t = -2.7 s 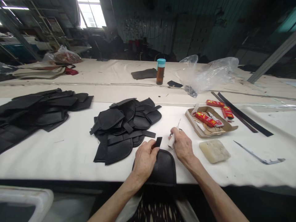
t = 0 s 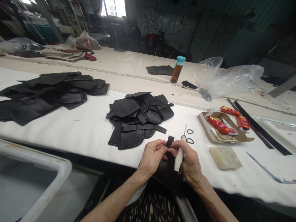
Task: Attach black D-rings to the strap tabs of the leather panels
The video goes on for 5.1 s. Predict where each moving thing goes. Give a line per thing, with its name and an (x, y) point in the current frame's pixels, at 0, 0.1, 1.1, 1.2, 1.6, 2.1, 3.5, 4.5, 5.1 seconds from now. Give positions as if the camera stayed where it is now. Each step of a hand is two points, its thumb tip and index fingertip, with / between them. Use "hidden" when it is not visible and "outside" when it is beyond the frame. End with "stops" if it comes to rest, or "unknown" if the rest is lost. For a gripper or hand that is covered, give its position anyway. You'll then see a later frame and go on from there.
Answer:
black leather panel with strap tab: (167, 171) (168, 172) (163, 158) (163, 159) (161, 156) (160, 158) (158, 157) (159, 154) (158, 154)
awl with white wrapped handle: (179, 157) (184, 152) (169, 189) (170, 189) (183, 180) (178, 176) (184, 160) (183, 156) (182, 155)
black D-ring: (168, 147) (168, 148) hidden hidden hidden hidden (160, 177) (161, 173) (160, 172)
left hand: (167, 148)/(169, 146) (168, 148)/(169, 146) (164, 157)/(162, 164) (164, 157)/(163, 164) (164, 157)/(170, 159) (163, 162)/(169, 162) (163, 159)/(165, 165) (164, 158)/(163, 161) (164, 157)/(164, 161)
right hand: (173, 149)/(173, 147) (173, 147)/(177, 144) (164, 182)/(162, 195) (165, 182)/(162, 195) (170, 168)/(174, 168) (168, 167)/(173, 169) (172, 153)/(177, 153) (172, 150)/(177, 149) (171, 149)/(176, 150)

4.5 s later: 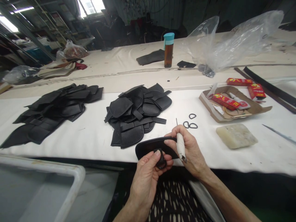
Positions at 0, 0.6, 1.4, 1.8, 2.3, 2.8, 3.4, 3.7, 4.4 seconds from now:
black leather panel with strap tab: (155, 148) (155, 147) (158, 148) (161, 143) (160, 143) (163, 139) (162, 138) (162, 140) (163, 144)
awl with white wrapped handle: (180, 145) (180, 144) (260, 164) (281, 165) (280, 164) outside (287, 149) (284, 148) (230, 165)
black D-ring: (160, 166) (160, 165) (159, 165) (163, 159) (162, 159) hidden hidden hidden hidden
left hand: (162, 151)/(163, 153) (161, 150)/(163, 154) (160, 150)/(162, 154) (163, 146)/(164, 148) (162, 146)/(164, 149) (166, 143)/(168, 144) (165, 144)/(167, 143) (165, 145)/(168, 144) (166, 147)/(171, 148)
right hand: (169, 141)/(173, 140) (168, 141)/(173, 140) (251, 163)/(232, 142) (261, 151)/(264, 153) (256, 150)/(259, 155) (271, 136)/(273, 152) (260, 136)/(264, 147) (256, 134)/(262, 146) (211, 151)/(212, 164)

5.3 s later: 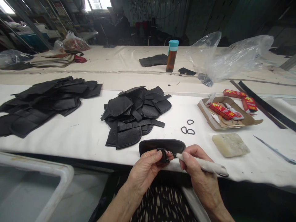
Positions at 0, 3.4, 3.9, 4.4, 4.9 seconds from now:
black leather panel with strap tab: (162, 148) (56, 88) stops
black leather panel with strap tab: (119, 105) (136, 135) (132, 142) (132, 142) (130, 150)
awl with white wrapped handle: (200, 164) (227, 171) (190, 139) (179, 130) (183, 143)
black D-ring: (184, 130) (184, 130) (184, 130) (181, 134) (177, 138)
left hand: (163, 152)/(169, 153) (126, 134)/(126, 126) (113, 148)/(117, 138) (110, 151)/(112, 153) (127, 162)/(116, 186)
right hand: (184, 154)/(186, 164) (209, 157)/(209, 156) (189, 133)/(185, 133) (184, 130)/(178, 131) (187, 146)/(179, 142)

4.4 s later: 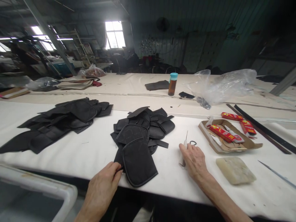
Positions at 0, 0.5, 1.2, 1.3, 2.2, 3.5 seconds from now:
black leather panel with strap tab: (139, 162) (140, 170) (166, 188) (165, 189) (164, 191) (150, 175)
awl with white wrapped handle: (184, 151) (189, 166) (203, 178) (200, 178) (180, 179) (188, 180)
black D-ring: (186, 155) (182, 159) (187, 162) (185, 162) (170, 163) (170, 174)
left hand: (119, 170)/(120, 173) (140, 179)/(131, 203) (172, 164)/(172, 158) (172, 163)/(173, 160) (171, 165)/(172, 156) (169, 172)/(170, 169)
right hand: (189, 152)/(183, 152) (193, 169)/(184, 164) (195, 172)/(194, 172) unknown

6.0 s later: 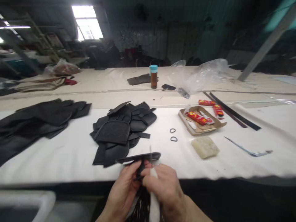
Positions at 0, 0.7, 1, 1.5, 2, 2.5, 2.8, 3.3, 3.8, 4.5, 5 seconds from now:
black leather panel with strap tab: (139, 159) (135, 160) (133, 162) (135, 169) (140, 165) (140, 164) (139, 164) (139, 166) (137, 166) (139, 166) (142, 167)
awl with white wrapped handle: (154, 191) (153, 182) (155, 179) (162, 185) (160, 159) (160, 161) (160, 164) (160, 167) (155, 174) (158, 166) (161, 163)
black D-ring: hidden hidden hidden (139, 198) hidden hidden hidden hidden hidden (137, 184) (138, 184)
left hand: (142, 162)/(143, 162) (136, 164)/(141, 162) unknown
right hand: (145, 181)/(142, 192) (146, 171)/(146, 176) (147, 171)/(149, 175) (151, 168)/(154, 172) (148, 154)/(154, 155) (148, 155)/(154, 156) (147, 159)/(153, 159) (147, 163)/(152, 163) (149, 169)/(148, 166) (149, 163)/(151, 160) (150, 159)/(153, 157)

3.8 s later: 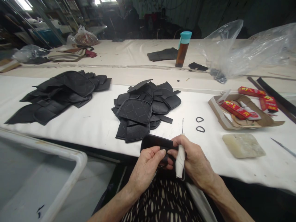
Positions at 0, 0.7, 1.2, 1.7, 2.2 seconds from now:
awl with white wrapped handle: (180, 160) (185, 152) (189, 151) (180, 152) (179, 153)
right hand: (173, 152)/(173, 150) (174, 146)/(176, 144) (176, 144)/(179, 142) (174, 146)/(175, 142) (173, 147)/(175, 144)

